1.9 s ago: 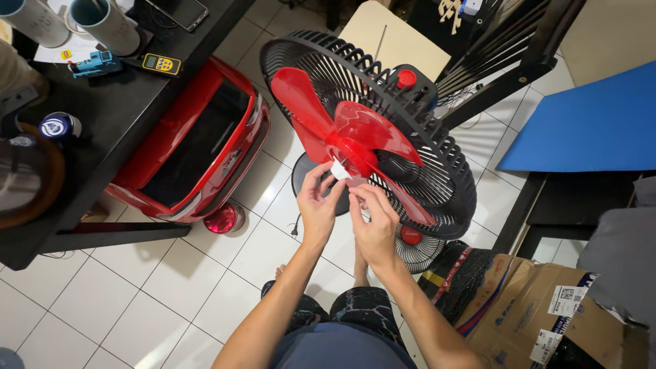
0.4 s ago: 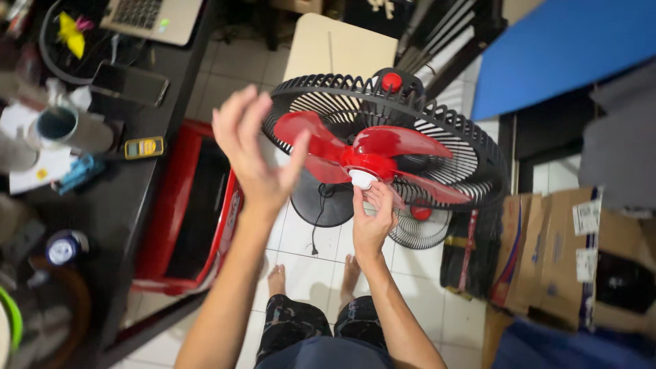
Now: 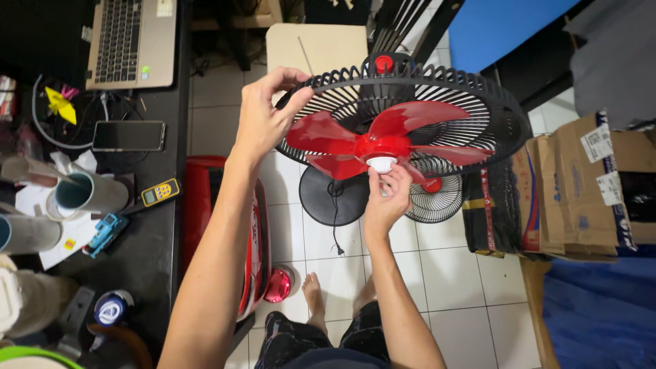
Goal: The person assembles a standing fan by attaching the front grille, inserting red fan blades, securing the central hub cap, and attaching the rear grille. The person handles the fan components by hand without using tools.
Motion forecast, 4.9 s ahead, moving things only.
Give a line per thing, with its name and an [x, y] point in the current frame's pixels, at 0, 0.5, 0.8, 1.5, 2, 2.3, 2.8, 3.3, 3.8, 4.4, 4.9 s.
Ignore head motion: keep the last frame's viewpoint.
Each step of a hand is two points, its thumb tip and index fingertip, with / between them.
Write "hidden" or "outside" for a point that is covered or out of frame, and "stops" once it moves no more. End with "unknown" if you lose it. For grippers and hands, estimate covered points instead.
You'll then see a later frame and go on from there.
left hand: [311, 90]/[303, 77] [313, 90]/[308, 80] [313, 96]/[305, 82] [322, 111]/[307, 92] [323, 111]/[306, 94] stops
right hand: [372, 170]/[391, 164] [367, 166]/[388, 161] [378, 159]/[383, 160] [381, 159]/[385, 159] [370, 159]/[391, 158] [382, 163]/[389, 158] [380, 163]/[389, 160] [379, 165]/[389, 159] [373, 164]/[390, 159] [379, 162]/[381, 164] [379, 164]/[390, 160]

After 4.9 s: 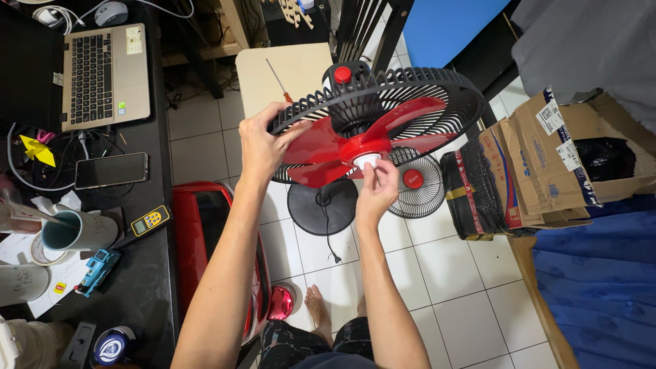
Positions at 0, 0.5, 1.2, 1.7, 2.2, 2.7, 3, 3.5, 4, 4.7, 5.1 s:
right hand: [368, 165]/[377, 161] [356, 169]/[369, 162] [364, 165]/[376, 159] [363, 163]/[374, 160] [362, 162]/[374, 160] [377, 158]/[364, 156] [358, 165]/[373, 156] [369, 159]/[373, 157] [378, 162]/[361, 162] [353, 165]/[366, 156] [375, 162]/[355, 165]

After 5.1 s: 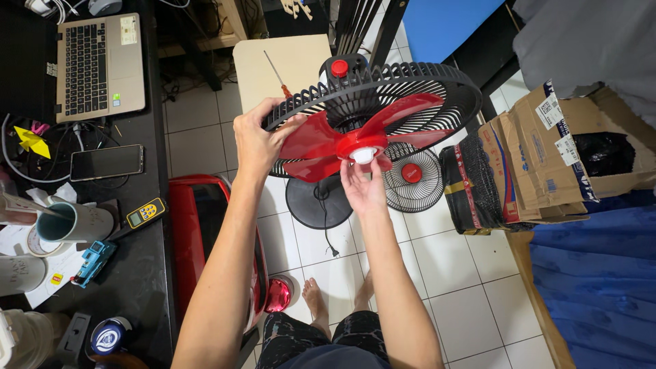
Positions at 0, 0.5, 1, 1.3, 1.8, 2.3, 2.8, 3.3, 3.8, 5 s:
left hand: [304, 114]/[290, 105] [302, 115]/[289, 108] [302, 115]/[287, 107] [305, 117]/[286, 106] [312, 133]/[279, 92] [345, 155]/[328, 129] [348, 152]/[337, 147] [351, 153]/[338, 143] [351, 157]/[345, 146] [358, 156]/[344, 136]
right hand: [374, 157]/[354, 160] [374, 154]/[368, 156] [353, 154]/[367, 154] [357, 166]/[362, 154] [354, 157]/[370, 153] [360, 157]/[368, 156] [351, 161]/[364, 162] [368, 155]/[345, 164] [358, 160]/[352, 174] [357, 162]/[348, 171]

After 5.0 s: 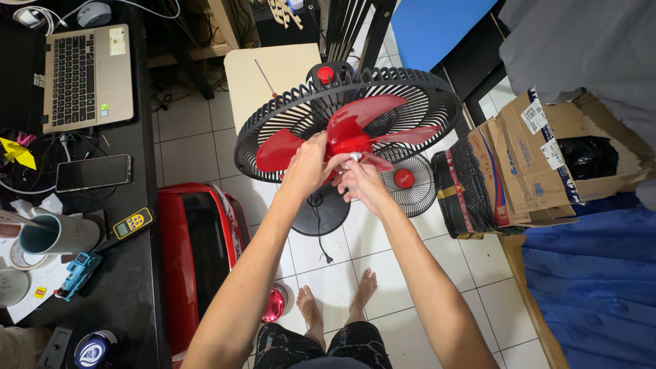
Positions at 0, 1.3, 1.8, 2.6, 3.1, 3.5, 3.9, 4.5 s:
white fan hub cap: [354, 157] [350, 158] [348, 159] [371, 187] stops
black standing fan with red blades: [347, 125] [345, 124] [346, 124] [356, 159] stops
black front grille with red badge: [404, 178] [404, 178] [404, 178] [404, 178] [404, 178] [404, 178] [402, 200] [396, 207]
left hand: [347, 155]/[332, 136] [343, 151]/[329, 143] [336, 157]/[326, 135] [393, 220]/[385, 211] [421, 222]/[412, 219] [398, 203]/[392, 203] [381, 203]/[370, 203] [370, 211]/[354, 215]
right hand: [346, 161]/[338, 170] [342, 165]/[354, 167] [341, 166]/[357, 164] [405, 211]/[396, 206] [433, 220]/[426, 219] [418, 201]/[418, 201] [420, 203]/[433, 201] [421, 211]/[429, 215]

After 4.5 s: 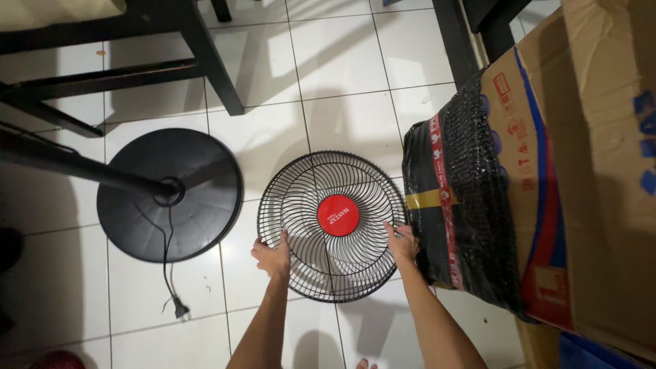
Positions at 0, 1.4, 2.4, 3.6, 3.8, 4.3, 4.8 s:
black front grille with red badge: [336, 220] outside hidden hidden hidden hidden hidden
left hand: [285, 230]/[259, 236] outside outside outside unknown

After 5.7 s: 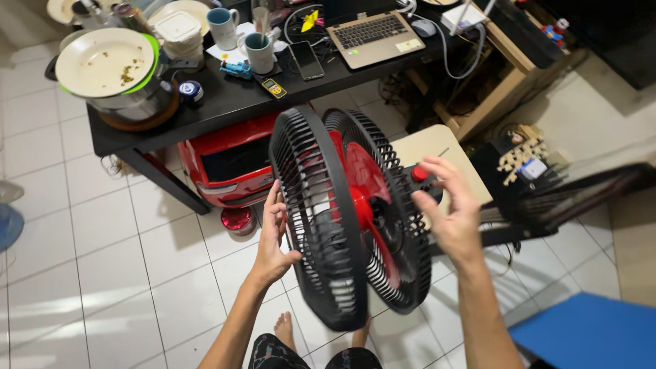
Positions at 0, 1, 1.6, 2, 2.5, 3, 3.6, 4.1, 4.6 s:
white fan hub cap: [341, 212] [341, 212] [341, 212] [341, 212] [327, 209] [321, 214] hidden hidden hidden
black standing fan with red blades: [379, 207] [369, 200] [373, 211] [378, 202] [363, 202] [356, 219] [361, 256] [394, 348] outside
black front grille with red badge: [316, 220] [322, 243] [306, 251] [287, 252] [281, 241] [255, 223] [273, 213] [342, 265] [358, 308]
left hand: [301, 258]/[289, 204] [283, 245]/[289, 212] [275, 247]/[289, 222] [233, 255]/[253, 238] [229, 246]/[249, 223] [209, 204]/[231, 200] [248, 175]/[270, 184] [332, 214]/[348, 241] [387, 259]/[392, 299]
right hand: [416, 193]/[424, 165] [372, 193]/[369, 156] [369, 186]/[366, 158] [430, 155]/[424, 149] [367, 214]/[364, 207] [337, 223]/[341, 217] [329, 289]/[341, 286] [345, 358]/[361, 367] outside

